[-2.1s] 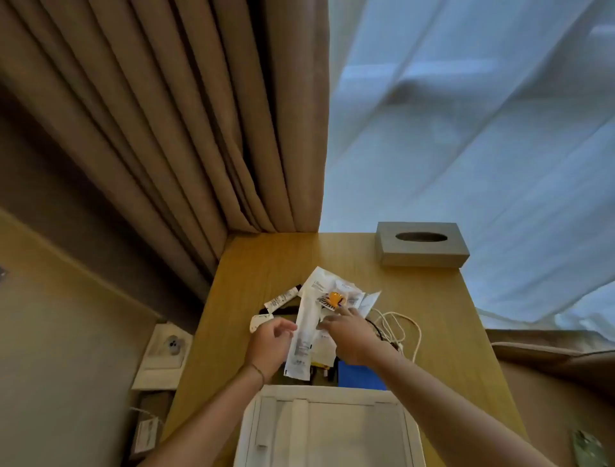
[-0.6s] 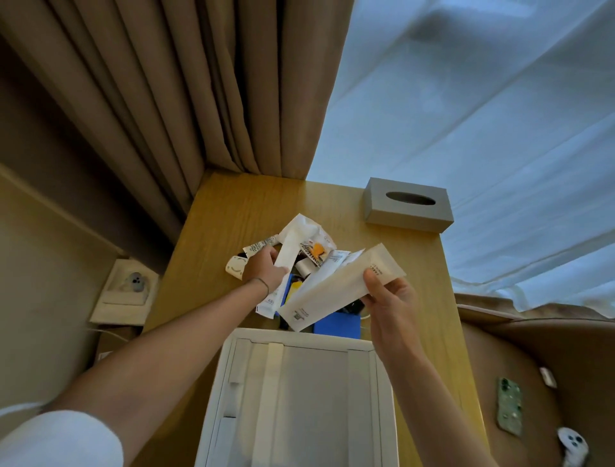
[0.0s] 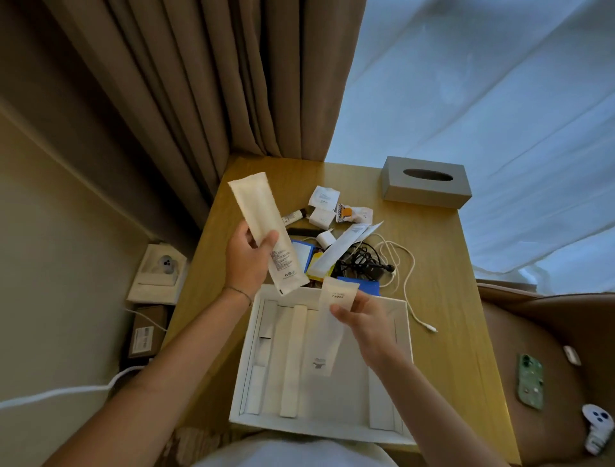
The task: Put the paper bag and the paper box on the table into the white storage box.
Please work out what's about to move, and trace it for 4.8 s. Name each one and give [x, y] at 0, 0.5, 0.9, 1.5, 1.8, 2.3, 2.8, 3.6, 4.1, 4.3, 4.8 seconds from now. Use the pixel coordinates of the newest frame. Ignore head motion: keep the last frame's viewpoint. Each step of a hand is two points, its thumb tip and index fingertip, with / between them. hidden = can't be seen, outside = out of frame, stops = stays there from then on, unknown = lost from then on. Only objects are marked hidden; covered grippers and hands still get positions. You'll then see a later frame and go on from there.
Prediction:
long white paper packet: [330, 326] [316, 359] [320, 361] [314, 360] stops
long white paper packet with printed text: [268, 234] [254, 288] [295, 331] [334, 364] [332, 366] stops
long white paper packet with logo: [338, 249] [338, 249] [338, 249] [338, 249] [338, 249] [338, 249] [348, 238] [376, 215] [371, 292] [363, 323] [358, 354]
yellow tea bag sachet: [319, 266] [319, 266] [319, 266] [319, 266] [319, 266] [319, 266] [319, 266] [319, 266] [330, 267] [327, 261] [305, 262]
left hand: [275, 230]/[265, 220] [259, 280]/[246, 269] [298, 327]/[294, 307] [338, 356]/[334, 350] [338, 359]/[323, 355] [337, 318]/[335, 320] [297, 268]/[304, 272] [318, 268]/[326, 248] [325, 272]/[334, 257] [327, 263]/[328, 251] [307, 257]/[300, 259]
right hand: [329, 309]/[327, 296] [315, 341]/[316, 339] [321, 337]/[339, 345] [367, 329]/[364, 339] [368, 322]/[365, 331] [353, 256]/[344, 260] [336, 258]/[327, 250] [381, 193]/[381, 184] [375, 267]/[377, 254] [360, 306]/[359, 290] [361, 346]/[354, 333]

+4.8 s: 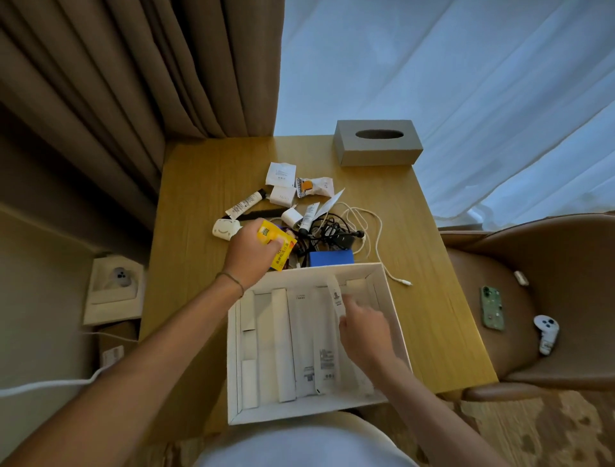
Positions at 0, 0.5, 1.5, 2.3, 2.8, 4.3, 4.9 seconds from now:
long white paper packet with logo: [344, 323] [346, 342] [338, 333] stops
yellow tea bag sachet: [276, 245] [284, 294] [311, 373] [310, 368] stops
square white sachet with logo: [329, 204] [329, 204] [329, 204] [324, 192] [321, 185] [360, 186] [341, 274]
beige sachet with orange cup picture: [315, 187] [315, 187] [315, 187] [315, 187] [315, 187] [318, 164] [306, 208]
left hand: [276, 239]/[270, 242] [284, 288]/[277, 290] [308, 353]/[313, 353] [301, 235]/[309, 235] [285, 204]/[293, 205] [326, 165]/[316, 157] [310, 210]/[303, 201]
right hand: [346, 315]/[337, 304] [333, 317]/[326, 297] [334, 285]/[324, 284] [313, 212]/[315, 207] [330, 186]/[325, 190] [368, 176]/[371, 173] [348, 261]/[342, 249]

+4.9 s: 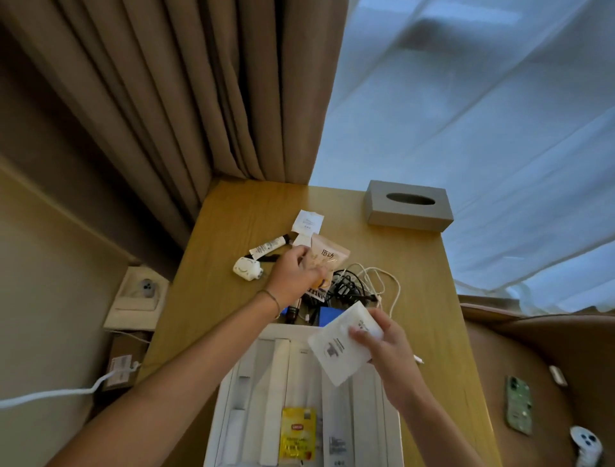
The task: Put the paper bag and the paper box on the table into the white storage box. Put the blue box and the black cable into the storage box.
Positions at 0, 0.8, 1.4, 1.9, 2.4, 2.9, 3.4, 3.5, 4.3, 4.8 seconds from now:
square white sachet with logo: [344, 343] [305, 371] hidden hidden [303, 367] stops
beige sachet with orange cup picture: [324, 264] [285, 324] [312, 368] [335, 376] stops
small white sachet with printed text: [307, 223] [307, 223] [307, 223] [307, 223] [307, 223] [307, 223] [306, 220] [306, 222] [318, 242] [328, 307]
blue box with silver label and black cable: [281, 289] [281, 289] [281, 289] [281, 289] [281, 289] [281, 289] [281, 289] [281, 289] [287, 290] [272, 280]
left hand: [325, 270]/[320, 259] [281, 333]/[280, 316] [308, 370]/[310, 367] [341, 377]/[325, 359] [313, 354]/[315, 345] [282, 270]/[289, 266] [261, 266]/[268, 262] [263, 266]/[268, 264] [295, 286]/[280, 268] [283, 276]/[267, 259]
right hand: [352, 333]/[349, 318] [301, 359]/[307, 350] [358, 346]/[353, 358] [358, 376]/[345, 378] [350, 300]/[340, 305] [329, 237]/[322, 234] [310, 221]/[325, 221] [311, 225]/[327, 220] [316, 249]/[318, 233] [333, 298]/[328, 296]

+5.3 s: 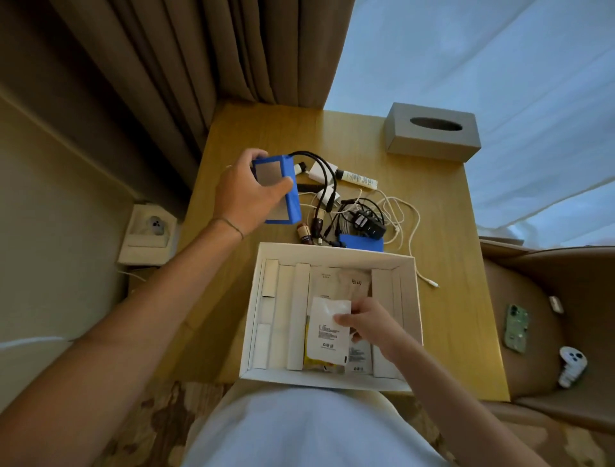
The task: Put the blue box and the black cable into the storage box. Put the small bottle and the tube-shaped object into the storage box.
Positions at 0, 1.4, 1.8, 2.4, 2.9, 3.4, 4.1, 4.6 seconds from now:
small white sachet with printed text: [329, 330] [326, 348] stops
blue box with silver label and black cable: [276, 190] [319, 288] [328, 292] [332, 293] [331, 289] stops
small brown bottle: [316, 227] [316, 227] [316, 227] [316, 227] [316, 227] [316, 227] [316, 221] [344, 216]
left hand: [289, 179]/[268, 155] [336, 276]/[315, 255] [347, 283]/[320, 266] [338, 312]/[327, 266] [339, 308]/[338, 280] [307, 220]/[315, 218] [294, 212]/[299, 211] [297, 237]/[313, 231]
right hand: [334, 317]/[333, 314] [367, 282]/[353, 292] [364, 295]/[357, 288] [365, 304]/[362, 280] [358, 272]/[352, 262] [330, 213]/[329, 215] [312, 208]/[320, 213] [344, 205]/[347, 209]

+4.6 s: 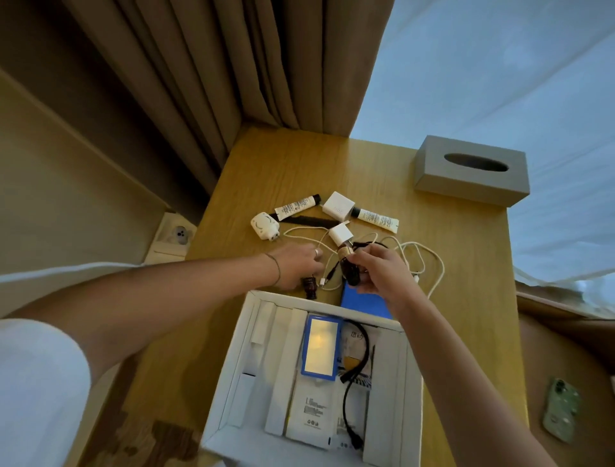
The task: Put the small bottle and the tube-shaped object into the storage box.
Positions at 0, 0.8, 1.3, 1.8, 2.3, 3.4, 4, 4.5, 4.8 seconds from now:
small brown bottle: [349, 265] [282, 348] [265, 391] [267, 400] stops
small brown bottle: [309, 284] [268, 239] [224, 280] [246, 328] [260, 404] stops
small white plug charger: [341, 234] [341, 234] [341, 234] [341, 234] [341, 234] [341, 234] [342, 234] [345, 237] [343, 221]
left hand: [298, 278]/[317, 273] [273, 253]/[270, 245] [232, 294]/[231, 288] [254, 340]/[256, 306] [267, 396]/[272, 379] [321, 280]/[321, 282] [333, 232]/[348, 216] [337, 236]/[349, 225] [352, 229]/[348, 209]
right hand: [347, 256]/[351, 260] [275, 351]/[288, 337] [256, 390]/[262, 377] [261, 377]/[264, 366] [307, 359]/[298, 355] [360, 272]/[349, 269] [402, 226]/[392, 225] [393, 219]/[384, 219] [386, 215]/[377, 206]

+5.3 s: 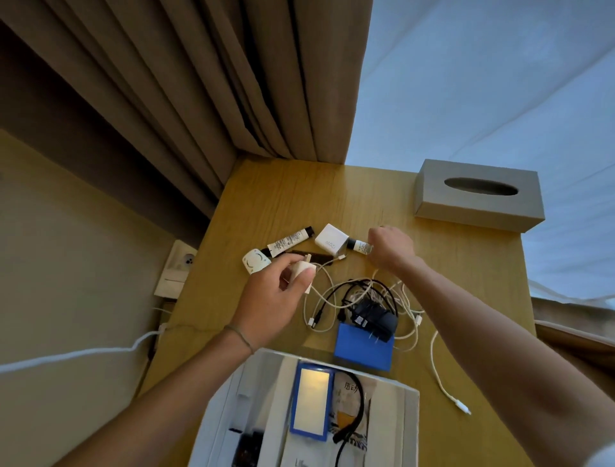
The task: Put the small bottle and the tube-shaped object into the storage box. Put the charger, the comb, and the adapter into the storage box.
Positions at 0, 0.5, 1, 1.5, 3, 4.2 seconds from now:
small white plug charger: [303, 274] [272, 348] [286, 445] outside outside hidden
white tube with black cap: [364, 247] [364, 237] [347, 329] [328, 387] [265, 395] [266, 389]
left hand: [311, 268]/[310, 260] [286, 350]/[277, 331] [308, 455]/[286, 425] outside/[292, 450] [206, 366]/[215, 368] [298, 244]/[296, 231]
right hand: [376, 248]/[373, 246] [364, 254]/[371, 238] [331, 349]/[344, 347] [308, 410]/[315, 403] [259, 379]/[260, 397] [335, 242]/[331, 238]

